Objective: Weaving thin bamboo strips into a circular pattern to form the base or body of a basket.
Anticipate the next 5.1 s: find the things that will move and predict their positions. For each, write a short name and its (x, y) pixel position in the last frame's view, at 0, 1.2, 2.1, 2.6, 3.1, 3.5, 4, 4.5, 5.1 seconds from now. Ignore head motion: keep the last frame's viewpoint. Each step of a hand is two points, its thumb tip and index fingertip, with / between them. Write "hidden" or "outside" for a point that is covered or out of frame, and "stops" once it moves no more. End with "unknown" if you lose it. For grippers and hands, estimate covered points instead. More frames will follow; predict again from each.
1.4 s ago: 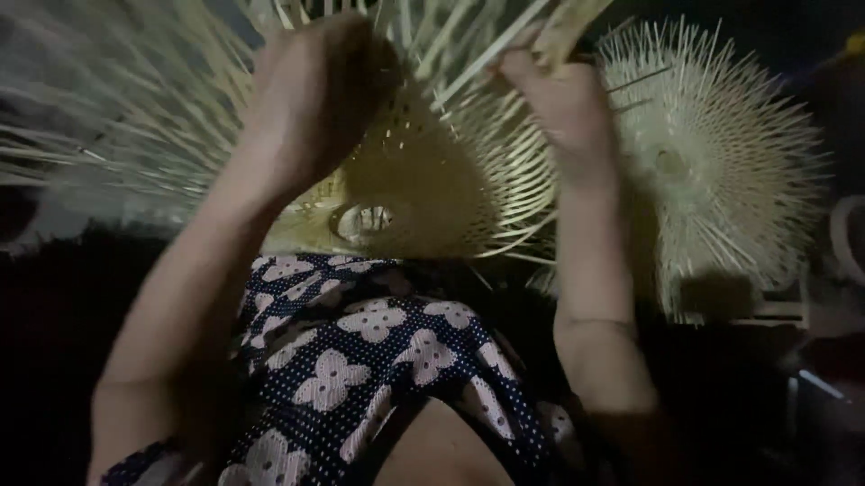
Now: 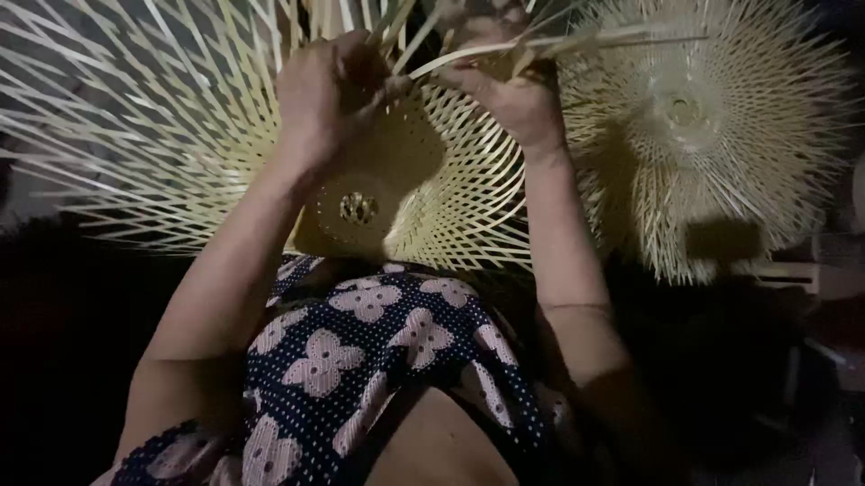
large partly woven bamboo basket with long spokes: (357, 155) (368, 159) (372, 173) (363, 171) (376, 173) (376, 171) (374, 163) (374, 162) (367, 159)
left hand: (402, 84)/(373, 68) (396, 81)/(388, 65) (414, 110)/(400, 86) (411, 89)/(394, 69) (411, 116)/(410, 91) (420, 128)/(420, 117) (412, 82)/(399, 75) (414, 101)/(405, 92) (404, 68)/(397, 72)
right hand: (457, 80)/(458, 52) (511, 70)/(506, 46) (497, 95)/(496, 98) (441, 72)/(454, 64) (466, 45)/(469, 40) (429, 52)/(439, 0) (456, 54)/(460, 41) (443, 27)/outside (455, 79)/(458, 71)

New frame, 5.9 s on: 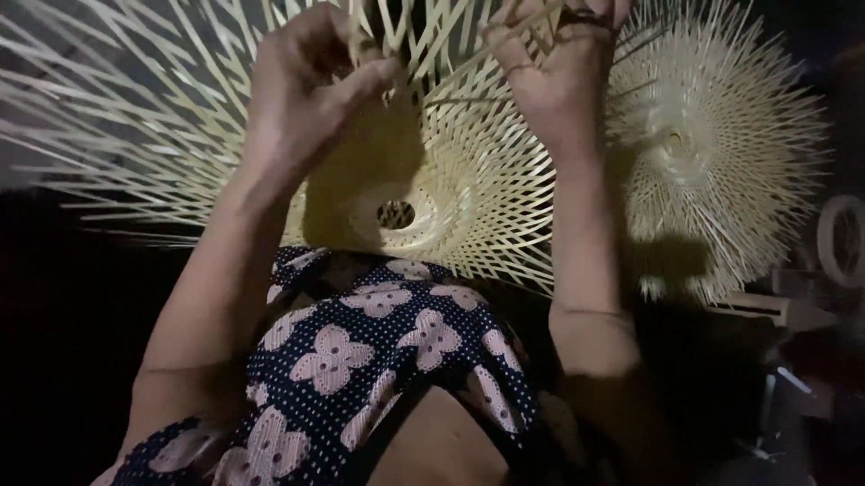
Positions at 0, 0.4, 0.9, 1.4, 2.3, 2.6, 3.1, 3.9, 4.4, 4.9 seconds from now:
left hand: (395, 69)/(368, 49) (400, 88)/(377, 61) (430, 106)/(409, 73) (446, 120)/(434, 103) (435, 100)/(416, 83) (443, 109)/(432, 104) (433, 94)/(419, 85) (443, 117)/(432, 117) (442, 113)/(429, 102) (450, 118)/(450, 103)
right hand: (486, 32)/(514, 24) (489, 28)/(508, 20) (484, 45)/outside (464, 48)/(477, 7) (479, 42)/outside (449, 49)/(461, 21) (479, 35)/(509, 7) (492, 9)/(502, 17) (466, 50)/(478, 52) (475, 22)/outside

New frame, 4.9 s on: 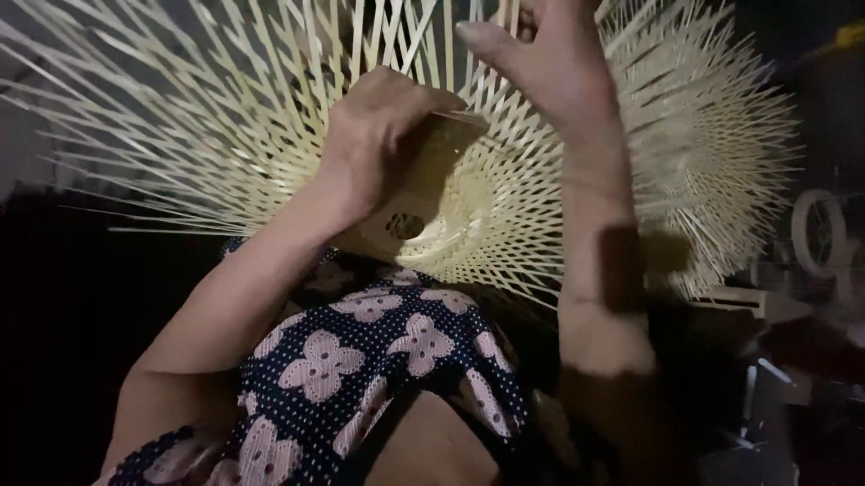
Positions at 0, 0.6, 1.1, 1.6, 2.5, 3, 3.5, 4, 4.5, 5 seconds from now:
left hand: (452, 120)/(452, 105) (426, 97)/(420, 90) (441, 89)/(404, 59) (435, 120)/(418, 85) (455, 130)/(454, 107) (436, 124)/(448, 128) (442, 110)/(432, 101) (404, 89)/(382, 80) (444, 121)/(421, 69) (445, 115)/(427, 85)
right hand: (479, 24)/outside (467, 57)/(478, 42) (479, 25)/outside (476, 39)/outside (464, 62)/(468, 32) (457, 71)/(466, 51) (465, 33)/(495, 16) (501, 32)/(508, 39) (476, 42)/(481, 24) (477, 56)/(494, 7)

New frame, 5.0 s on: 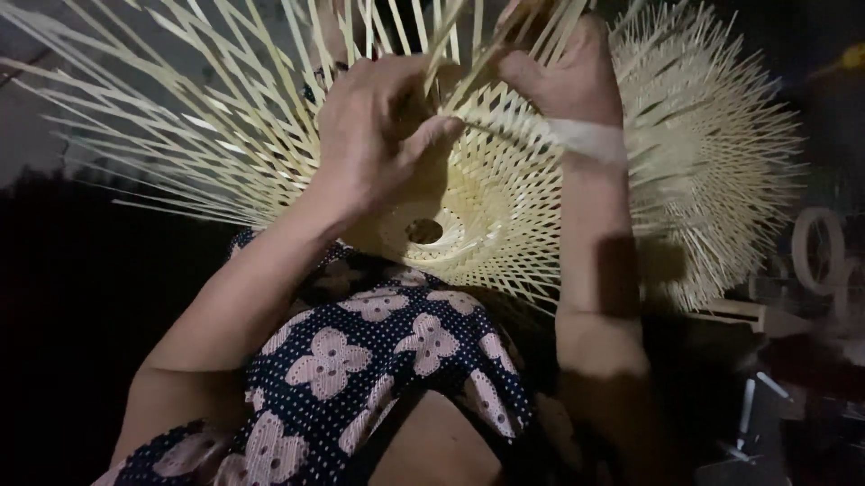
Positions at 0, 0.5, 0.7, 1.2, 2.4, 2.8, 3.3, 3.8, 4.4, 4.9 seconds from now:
large partly woven bamboo basket with long spokes: (422, 178) (421, 180) (417, 179) (416, 182) (427, 181) (423, 185) (426, 182) (425, 184) (428, 181) (452, 166)
left hand: (456, 119)/(440, 88) (446, 128)/(442, 118) (445, 108)/(429, 107) (451, 116)/(448, 119) (450, 122)/(441, 121) (464, 132)/(452, 129) (456, 115)/(442, 108) (459, 120)/(445, 120) (458, 109)/(442, 96) (431, 62)/(408, 37)
right hand: (491, 62)/(510, 14) (477, 82)/(489, 47) (482, 88)/(498, 63) (481, 66)/(486, 27) (480, 40)/outside (452, 84)/(470, 64) (483, 55)/(498, 39) (457, 72)/(468, 15) (480, 86)/(491, 40) (514, 45)/(523, 55)

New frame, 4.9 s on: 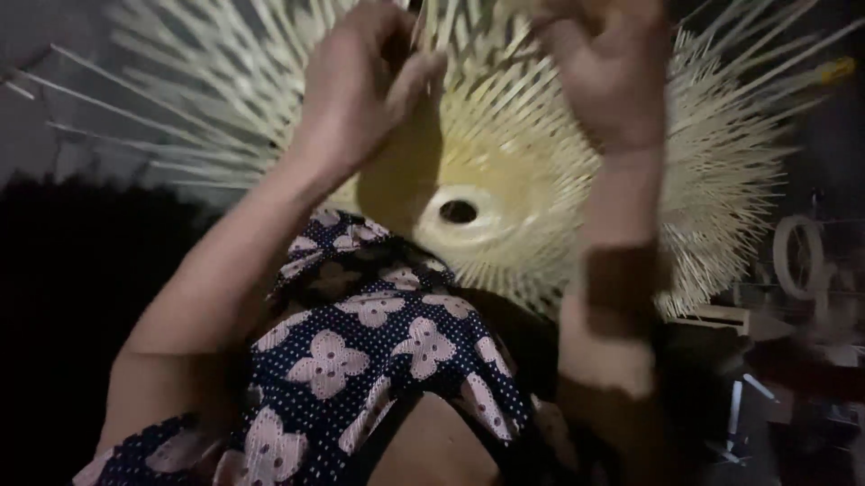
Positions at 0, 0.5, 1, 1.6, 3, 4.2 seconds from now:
large partly woven bamboo basket with long spokes: (453, 155) (500, 87) (401, 169) (399, 172) (399, 164) (401, 172)
left hand: (428, 47)/(403, 22) (449, 43)/outside (446, 98)/(415, 17) (440, 107)/(436, 105) (468, 106)/(453, 107) (457, 97)/(455, 100)
right hand: (515, 27)/(525, 37) (657, 30)/(634, 12) (517, 39)/(510, 37) (506, 81)/(524, 24) (468, 33)/outside (479, 53)/(494, 9)

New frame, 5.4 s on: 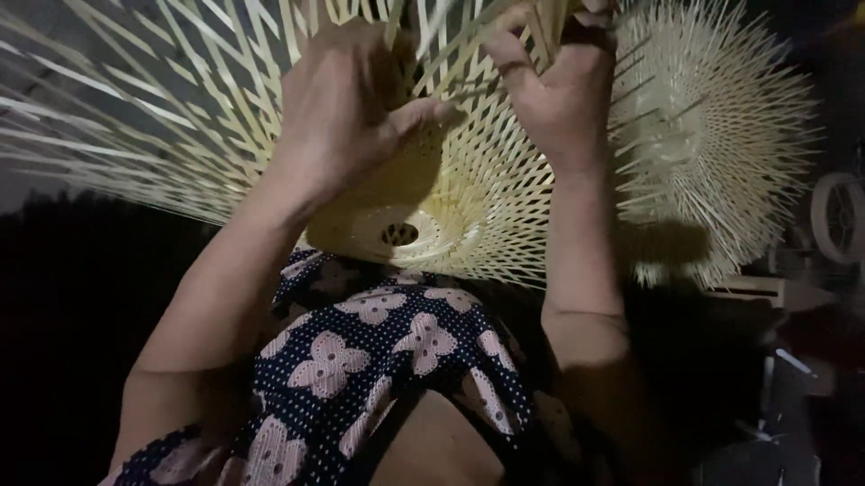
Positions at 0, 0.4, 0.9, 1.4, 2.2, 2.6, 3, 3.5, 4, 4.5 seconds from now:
left hand: (432, 112)/(397, 65) (451, 112)/(447, 102) (472, 133)/(465, 120) (458, 119)/(438, 108) (451, 100)/(443, 94) (457, 106)/(442, 109) (456, 110)/(446, 110) (453, 94)/(447, 95) (430, 66)/(418, 21) (431, 100)/(396, 66)
right hand: (496, 34)/(508, 42) (498, 44)/(512, 22) (466, 63)/(480, 53) (502, 44)/(506, 30) (489, 70)/(505, 26) (488, 43)/(514, 7) (469, 52)/(489, 5) (476, 64)/(488, 51) (488, 25)/(513, 15) (502, 30)/(520, 21)

